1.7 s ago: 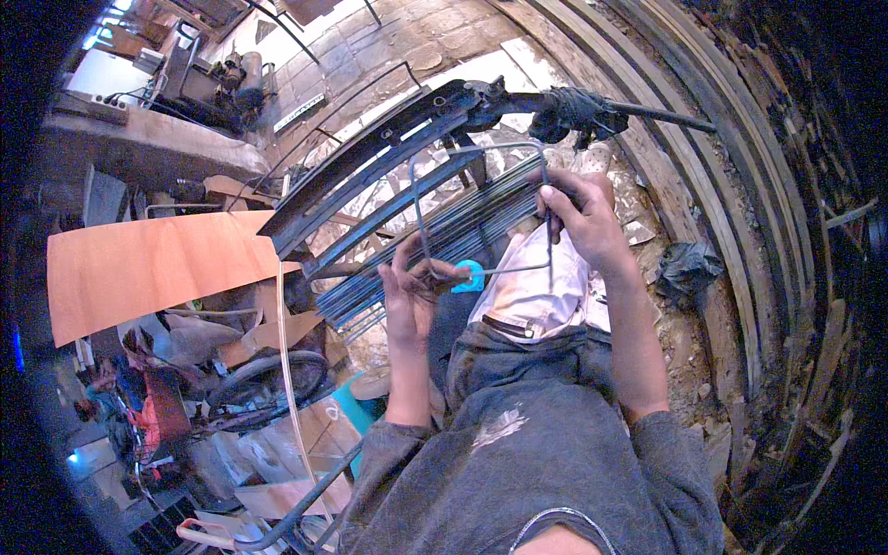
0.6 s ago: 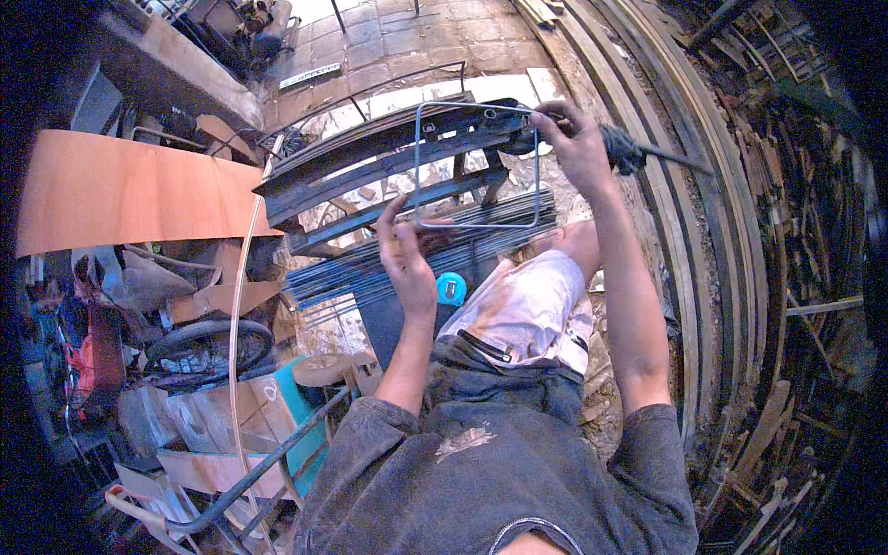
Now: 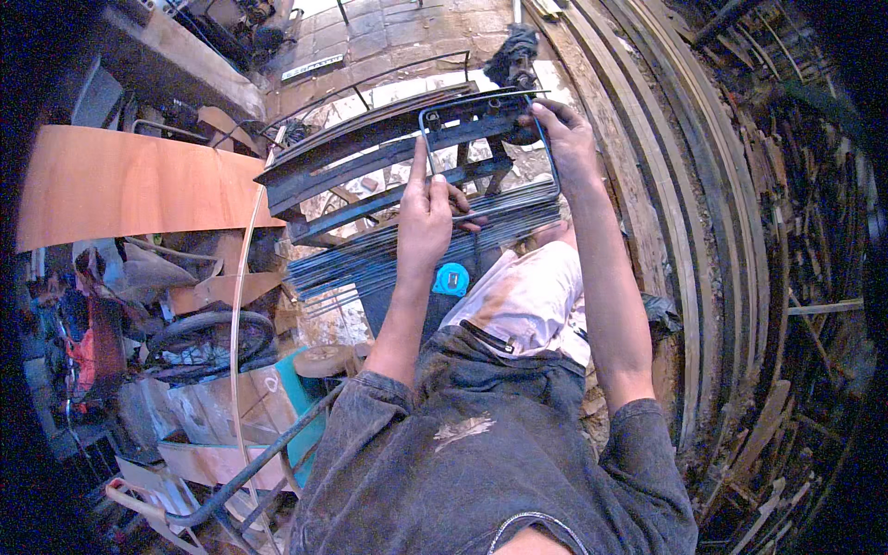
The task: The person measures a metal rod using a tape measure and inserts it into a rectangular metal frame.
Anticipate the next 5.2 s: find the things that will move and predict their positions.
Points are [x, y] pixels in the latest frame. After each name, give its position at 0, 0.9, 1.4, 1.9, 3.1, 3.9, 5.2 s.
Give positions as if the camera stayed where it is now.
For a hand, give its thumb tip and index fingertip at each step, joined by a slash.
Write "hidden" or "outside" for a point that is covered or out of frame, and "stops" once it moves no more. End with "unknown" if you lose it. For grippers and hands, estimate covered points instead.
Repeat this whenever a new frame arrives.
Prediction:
cloth-wrapped metal bending lever: [518, 49] [518, 49] [518, 49] [518, 49] [518, 49] [518, 49] [538, 65]
left hand: [440, 176]/[421, 140] [442, 161]/[420, 137] [436, 160]/[415, 138] [442, 165]/[415, 140] [508, 149]/[525, 140] [439, 170]/[428, 151] [432, 181]/[423, 157]
right hand: [536, 105]/[532, 101] [533, 111]/[532, 109] [535, 146]/[533, 113] [536, 150]/[534, 113] [539, 143]/[538, 121] [541, 139]/[541, 118] [553, 25]/[546, 18]

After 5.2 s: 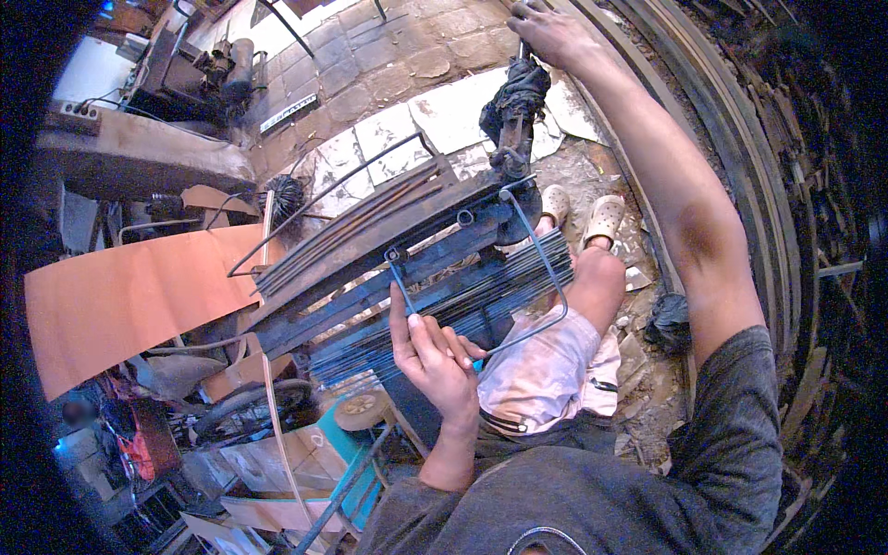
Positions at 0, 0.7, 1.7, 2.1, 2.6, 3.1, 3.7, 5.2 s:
rectangular bent steel rod frame: [481, 273] [477, 271] [462, 276] [459, 275] [465, 274] [465, 273] [468, 274] [472, 264]
cloth-wrapped metal bending lever: [522, 89] [518, 89] [505, 90] [519, 91] [552, 107] [583, 130] [622, 182] [631, 211]
left hand: [412, 317]/[399, 282] [412, 318]/[395, 285] [401, 319]/[386, 284] [398, 320]/[384, 287] [401, 319]/[389, 287] [413, 329]/[408, 305] [436, 368]/[467, 314] [404, 336]/[428, 312]
right hand: [528, 35]/[519, 27] [527, 45]/[519, 35] [521, 47]/[510, 37] [547, 53]/[535, 45] [591, 78]/[581, 61] [629, 115]/[628, 92] [670, 191]/[680, 166] [657, 272]/[673, 254]

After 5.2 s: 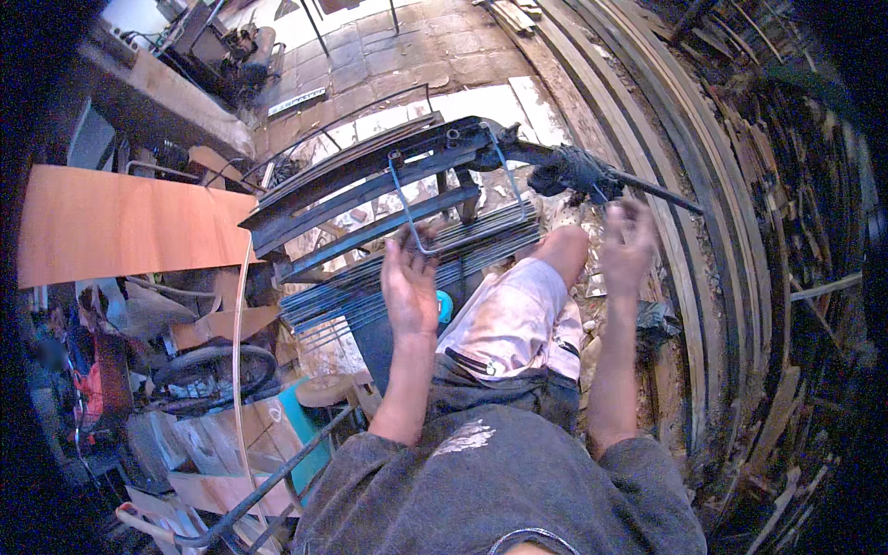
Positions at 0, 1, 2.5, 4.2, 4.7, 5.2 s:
rectangular bent steel rod frame: [454, 186] [465, 191] [525, 307] [454, 230] [455, 224] [468, 284]
left hand: [388, 242]/[411, 228] [405, 191]/[416, 191] [455, 262]/[485, 266] [389, 237]/[397, 223] [378, 239]/[388, 224] [369, 305]/[412, 319]
right hand: [611, 210]/[625, 199] [527, 171]/[502, 163] [586, 310]/[568, 299] [519, 220]/[496, 222] [554, 232]/[505, 227] [538, 290]/[510, 278]

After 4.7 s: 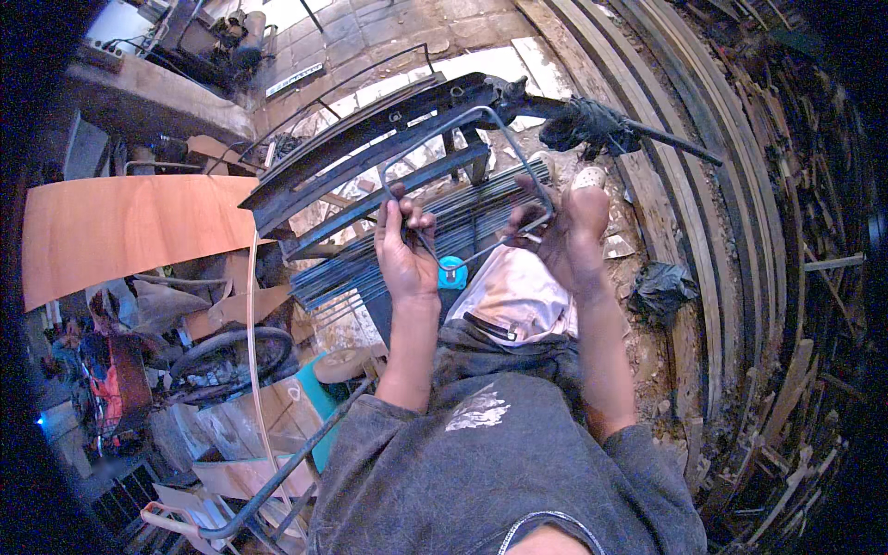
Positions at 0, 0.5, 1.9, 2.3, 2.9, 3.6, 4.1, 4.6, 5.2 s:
rectangular bent steel rod frame: [466, 185] [483, 246] [525, 253] [541, 250] [534, 248] [466, 146] [465, 144] [467, 139] [467, 136]
left hand: [386, 205]/[396, 189] [381, 274]/[427, 286] [419, 280]/[445, 322] [432, 282]/[480, 279] [456, 247]/[467, 222] [423, 181]/[401, 157] [418, 178]/[400, 153] [414, 164]/[398, 143] [411, 153]/[405, 137]
right hand: [571, 189]/[519, 185] [557, 250]/[527, 239] [628, 251]/[585, 256] [636, 261]/[589, 250] [627, 244]/[581, 235] [541, 165]/[522, 166] [545, 157]/[535, 132] [544, 142]/[532, 115] [543, 130]/[530, 106]

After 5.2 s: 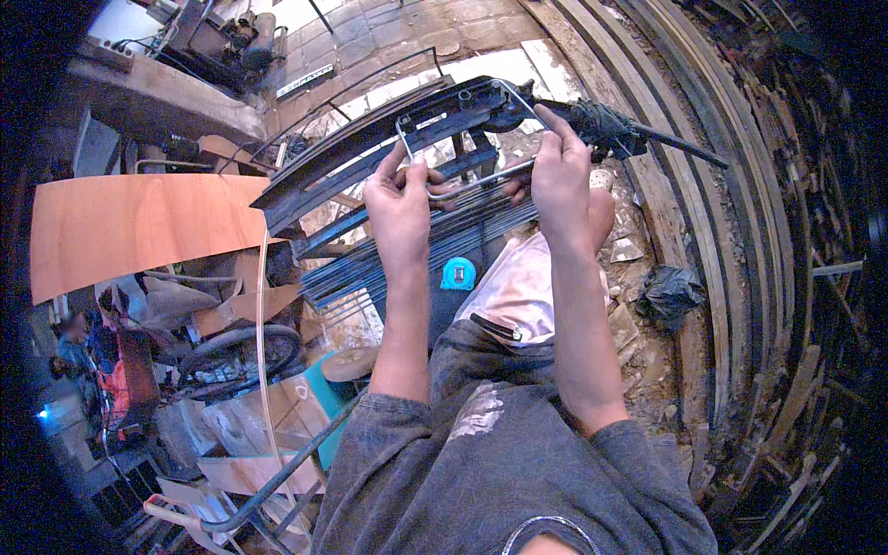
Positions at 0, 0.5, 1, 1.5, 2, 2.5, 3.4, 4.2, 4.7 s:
rectangular bent steel rod frame: [473, 139] [473, 140] [469, 150] [476, 151] [474, 152] [475, 151] [474, 148] [474, 132] [425, 31]
left hand: [418, 155]/[413, 140] [421, 161]/[403, 144] [430, 179]/[405, 153] [429, 179]/[405, 153] [539, 190]/[520, 172] [536, 184]/[527, 176] [541, 185]/[531, 173] [548, 128]/[528, 122] outside/[313, 1]
right hand: [548, 132]/[536, 109] [548, 137]/[536, 114] [542, 148]/[536, 138] [638, 124]/[651, 134] [636, 130]/[651, 144] [636, 136]/[652, 144] [640, 125]/[658, 131] [644, 172]/[650, 163] [603, 201]/[603, 185]

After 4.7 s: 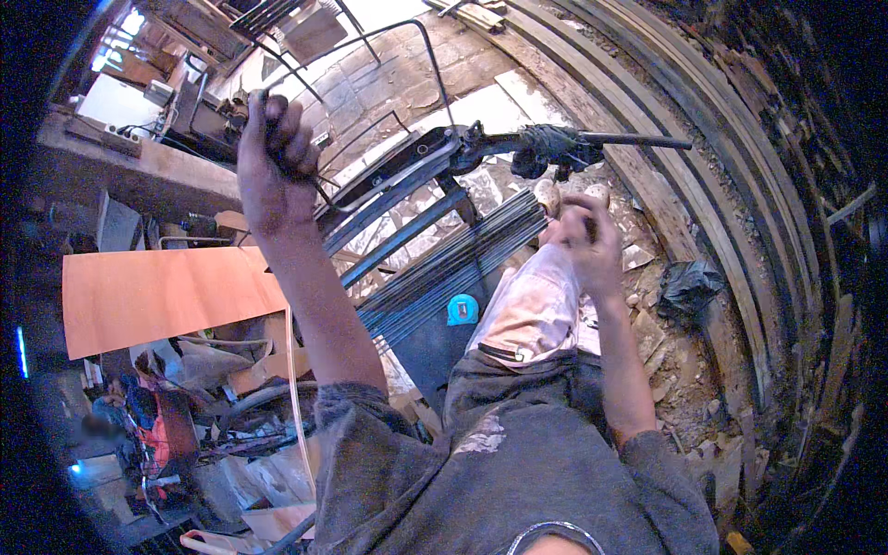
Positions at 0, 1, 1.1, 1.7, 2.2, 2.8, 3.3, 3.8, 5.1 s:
rectangular bent steel rod frame: [361, 114] [479, 208] [477, 210] [465, 231] [476, 236] [436, 279] [458, 234] [441, 191] [443, 193]
left hand: [250, 99]/[272, 111] [342, 216]/[403, 198] [345, 216]/[405, 198] [397, 239]/[398, 214] [388, 239]/[399, 205] [486, 313]/[448, 236] [405, 303]/[396, 284] [402, 216]/[382, 194] [401, 216]/[389, 200]
right hand: [566, 214]/[565, 199] [585, 204]/[539, 196] [585, 203]/[540, 198] [568, 203]/[533, 201] [539, 220]/[537, 205] [462, 262]/[455, 237] [540, 201]/[502, 181] [505, 172]/[493, 159] [495, 167]/[484, 154]

